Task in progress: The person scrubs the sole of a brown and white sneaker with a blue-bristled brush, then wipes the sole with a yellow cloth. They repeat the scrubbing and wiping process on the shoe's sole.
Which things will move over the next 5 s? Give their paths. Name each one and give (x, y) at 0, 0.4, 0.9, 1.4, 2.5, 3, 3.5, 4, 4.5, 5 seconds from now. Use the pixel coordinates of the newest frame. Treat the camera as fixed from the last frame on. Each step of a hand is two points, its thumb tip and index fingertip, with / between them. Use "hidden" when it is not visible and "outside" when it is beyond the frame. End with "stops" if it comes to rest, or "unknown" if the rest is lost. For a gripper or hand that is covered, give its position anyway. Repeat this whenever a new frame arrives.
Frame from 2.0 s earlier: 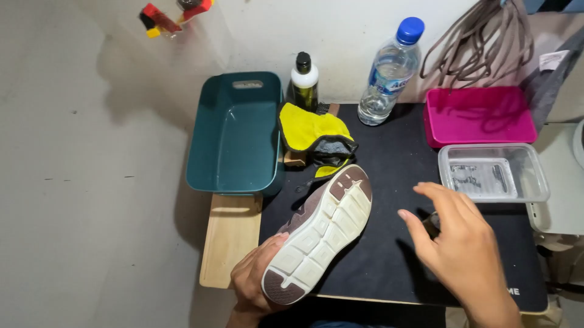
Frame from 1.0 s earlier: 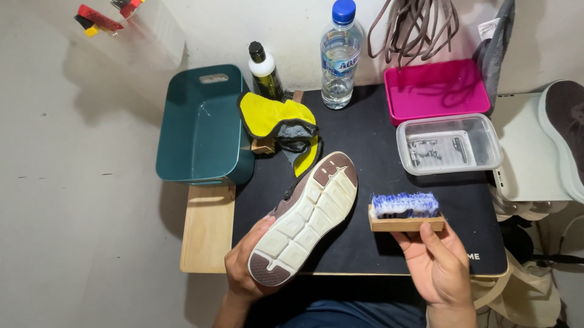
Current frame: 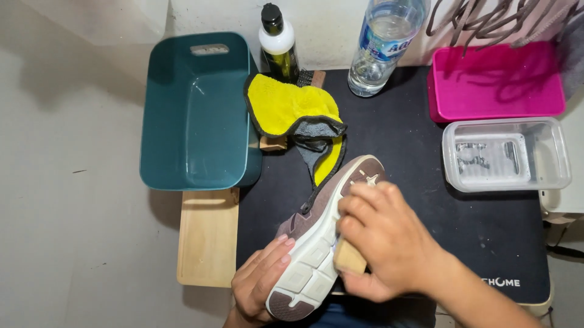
brown and white sneaker: (323, 239) (326, 238) (329, 239) (340, 239) (346, 242) (343, 243) (343, 242) (339, 237) (341, 242) (344, 243)
blue-bristled wooden brush: (356, 239) (348, 246) (383, 184) (346, 268) (360, 265) (381, 188) (386, 178) (395, 189) (372, 221) (361, 244)
left hand: (280, 294)/(286, 258) (280, 296)/(287, 261) (285, 299)/(289, 259) (293, 298)/(295, 264) (305, 292)/(300, 260) (316, 293)/(301, 259) (314, 298)/(298, 259) (318, 282)/(294, 255) (313, 301)/(299, 263) (313, 303)/(297, 263)
right hand: (339, 273)/(346, 230) (337, 286)/(338, 252) (357, 214)/(361, 184) (336, 315)/(330, 281) (352, 308)/(356, 289) (357, 219)/(366, 202) (355, 203)/(363, 187) (368, 222)/(381, 172) (349, 253)/(358, 215) (354, 288)/(345, 250)

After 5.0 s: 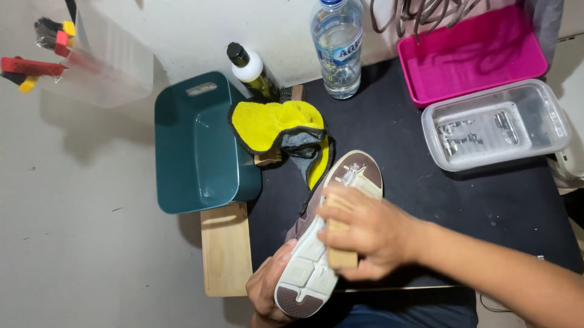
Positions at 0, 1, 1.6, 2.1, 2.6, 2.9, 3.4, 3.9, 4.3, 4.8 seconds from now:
blue-bristled wooden brush: (339, 231) (341, 241) (355, 183) (345, 224) (365, 161) (351, 192) (357, 180) (339, 270) (337, 276) (353, 186)
left hand: (301, 289)/(286, 256) (308, 283)/(288, 254) (305, 285)/(288, 255) (308, 286)/(289, 255) (306, 283)/(292, 253) (310, 280)/(290, 255) (306, 283)/(290, 253) (303, 286)/(289, 255) (304, 279)/(292, 256) (305, 285)/(291, 256)
right hand: (338, 272)/(325, 238) (342, 280)/(329, 256) (334, 225)/(336, 196) (336, 260)/(332, 240) (345, 179)/(350, 161) (338, 221)/(339, 206) (331, 205)/(338, 183) (332, 310)/(327, 285) (331, 315)/(320, 292) (335, 214)/(338, 195)

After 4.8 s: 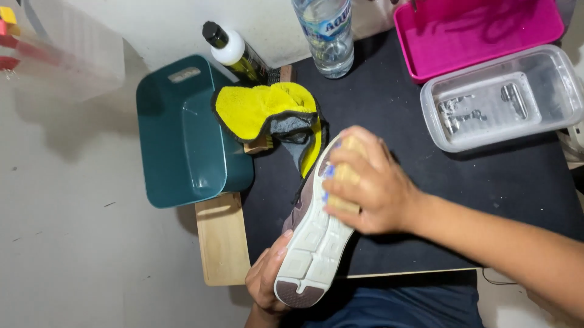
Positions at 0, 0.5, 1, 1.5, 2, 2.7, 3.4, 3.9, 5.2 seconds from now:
brown and white sneaker: (323, 220) (320, 225) (299, 246) (294, 238) (294, 234) (303, 238) (307, 233) (304, 238) (318, 232)
blue-bristled wooden brush: (345, 177) (348, 160) (349, 206) (322, 202) (319, 263) (324, 207) (314, 267) (316, 204) (330, 285)
left hand: (297, 281)/(282, 251) (298, 276)/(277, 248) (271, 314)/(237, 230) (267, 282)/(242, 225) (263, 282)/(243, 219) (269, 279)/(248, 219) (272, 281)/(252, 218) (276, 281)/(254, 219) (282, 281)/(259, 217)
right hand: (326, 207)/(329, 187) (322, 187)/(327, 166) (339, 250)/(327, 198) (329, 240)/(308, 204) (330, 306)/(313, 277) (325, 248)/(320, 227) (316, 308)/(318, 284) (310, 246)/(307, 223) (323, 300)/(333, 296)

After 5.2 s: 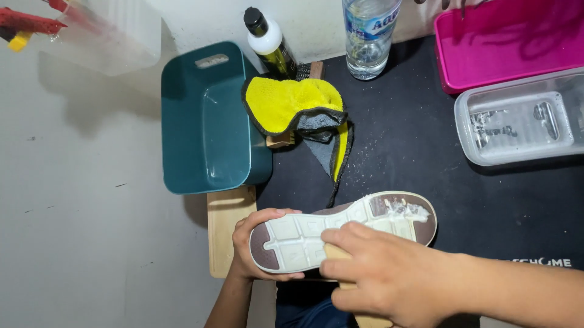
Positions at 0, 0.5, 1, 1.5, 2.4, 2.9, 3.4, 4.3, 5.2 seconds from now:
brown and white sneaker: (341, 233) (342, 237) (344, 234) (347, 240) (342, 251) (341, 248) (342, 245) stops
blue-bristled wooden brush: (356, 287) (367, 221) (373, 171) (375, 160) (378, 138) (380, 133) stops
yellow and grey cloth: (298, 115) (298, 115) (298, 115) (298, 115) (298, 115) (327, 137) (359, 166) (362, 160) (366, 166)
left hand: (302, 279)/(282, 213) (307, 276)/(284, 215) (305, 273)/(284, 212) (308, 281)/(286, 218) (305, 293)/(282, 228) (305, 292)/(282, 225) (308, 284)/(283, 222) (307, 283)/(286, 220) (308, 279)/(288, 217)
right hand: (348, 302)/(358, 299) (348, 268)/(358, 241) (348, 210)/(362, 187) (341, 192)/(358, 165) (368, 152)/(381, 112) (385, 173)/(383, 173) (379, 237)/(374, 222) (417, 209)/(383, 214) (399, 246)/(379, 227)

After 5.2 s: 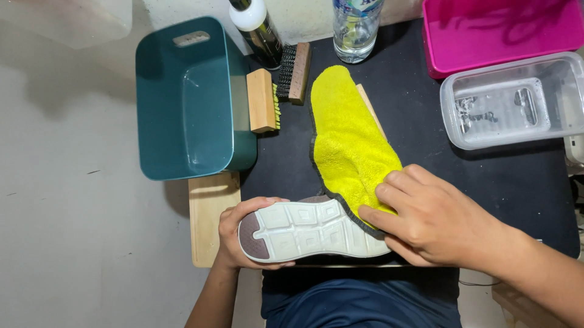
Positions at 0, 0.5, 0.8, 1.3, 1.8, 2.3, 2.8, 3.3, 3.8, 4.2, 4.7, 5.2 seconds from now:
right hand: (384, 231)/(364, 211) (365, 217)/(357, 212) (348, 228)/(346, 216) (341, 213)/(336, 193) (341, 222)/(353, 226) (333, 225)/(340, 225) (378, 200)/(387, 213) (354, 227)/(346, 216) (346, 218)/(340, 204) (351, 229)/(352, 221) (386, 192)/(356, 189) (352, 224)/(343, 208)

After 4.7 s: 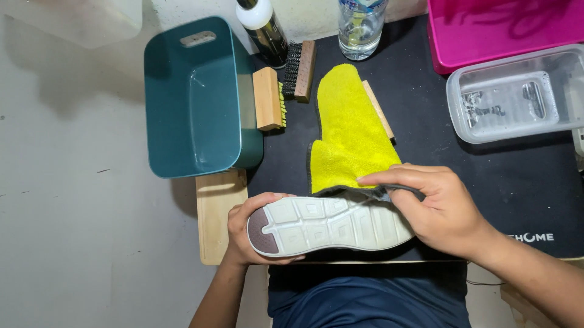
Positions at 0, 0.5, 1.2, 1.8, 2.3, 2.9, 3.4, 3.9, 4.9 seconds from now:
yellow and grey cloth: (351, 139) (354, 144) (350, 146) (324, 160) (323, 161) (303, 170) (301, 173) (298, 167) (294, 158)
left hand: (302, 256)/(279, 198) (301, 261)/(281, 200) (301, 260)/(278, 199) (293, 261)/(276, 202) (298, 261)/(275, 201) (294, 257)/(274, 199) (284, 247)/(272, 201) (287, 251)/(272, 203) (294, 260)/(272, 198)
right hand: (393, 186)/(363, 184) (359, 219)/(350, 203) (347, 236)/(328, 228) (326, 246)/(306, 210) (342, 239)/(328, 220) (280, 245)/(275, 242) (275, 264)/(267, 245) (273, 258)/(276, 249) (286, 197)/(287, 194)

